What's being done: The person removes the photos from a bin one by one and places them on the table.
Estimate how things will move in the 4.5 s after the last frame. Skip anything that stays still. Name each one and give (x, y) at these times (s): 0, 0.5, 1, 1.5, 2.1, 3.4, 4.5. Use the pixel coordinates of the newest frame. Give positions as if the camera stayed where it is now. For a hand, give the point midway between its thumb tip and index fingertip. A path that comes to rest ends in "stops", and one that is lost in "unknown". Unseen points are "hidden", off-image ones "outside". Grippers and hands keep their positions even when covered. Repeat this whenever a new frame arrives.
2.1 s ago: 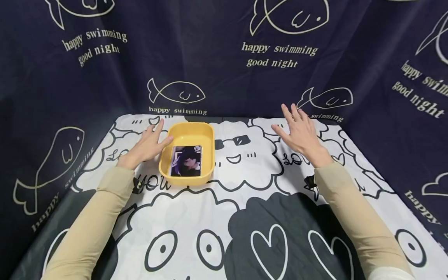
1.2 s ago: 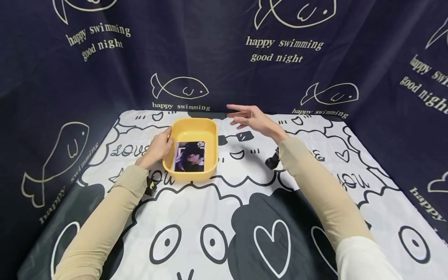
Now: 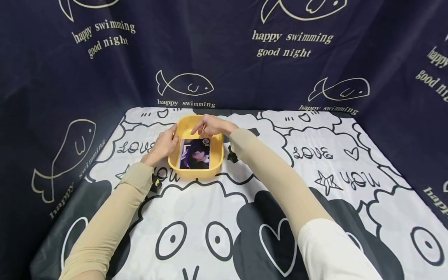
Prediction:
purple portrait photo: (195, 154) (195, 154) (195, 154) (195, 154) (195, 153) (196, 151) (215, 120)
right hand: (201, 135) (203, 138) (206, 140) (206, 142) (207, 143) (204, 138) (224, 107)

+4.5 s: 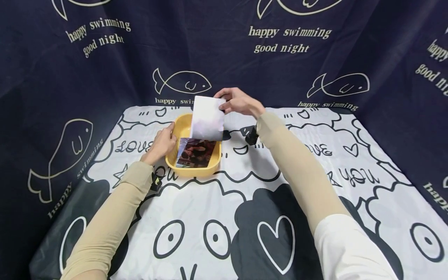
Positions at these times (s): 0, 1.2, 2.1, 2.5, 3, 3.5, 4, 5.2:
purple portrait photo: (208, 118) (249, 132) (254, 129) stops
right hand: (221, 104) (257, 120) (243, 114) (221, 116) (204, 126) (203, 131) (201, 133) (206, 140)

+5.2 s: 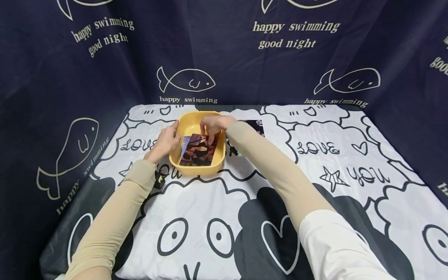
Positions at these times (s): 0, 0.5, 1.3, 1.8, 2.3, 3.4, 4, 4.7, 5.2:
dark red-orange photo: (199, 150) (198, 150) (197, 149) (198, 146) (199, 142) (257, 127) (284, 134) (282, 135) (280, 136)
right hand: (210, 139) (210, 140) (208, 138) (206, 133) (207, 126) (266, 113) (292, 122) (286, 123) (274, 116)

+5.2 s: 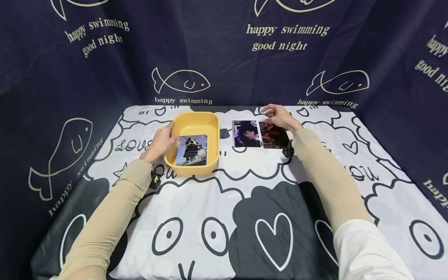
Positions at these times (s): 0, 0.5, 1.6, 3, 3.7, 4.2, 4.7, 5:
right hand: (268, 117) (240, 112) (201, 127) (199, 137) stops

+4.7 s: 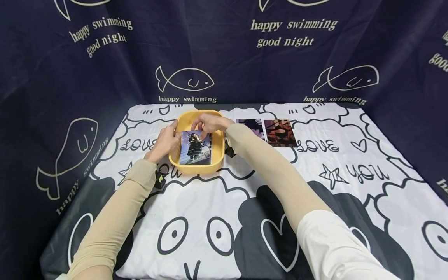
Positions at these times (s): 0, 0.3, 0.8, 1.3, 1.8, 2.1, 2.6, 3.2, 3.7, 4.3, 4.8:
blue photo of a dark figure: (196, 148) (196, 148) (198, 145) (199, 142) (201, 131) (218, 121) (268, 123) (314, 129) (316, 137) (311, 133) (310, 134)
right hand: (201, 136) (201, 136) (201, 132) (203, 127) (207, 115) (224, 106) (277, 109) (323, 119) (321, 126) (313, 122) (312, 122)

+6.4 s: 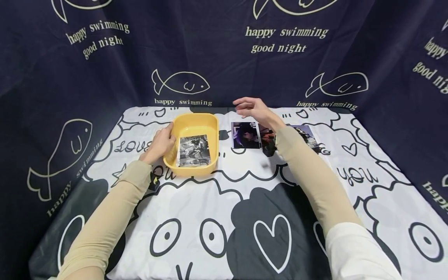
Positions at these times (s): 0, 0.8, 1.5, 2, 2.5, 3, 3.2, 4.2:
right hand: (240, 107) (202, 118) (199, 130) (200, 134) (201, 136) (200, 139) stops

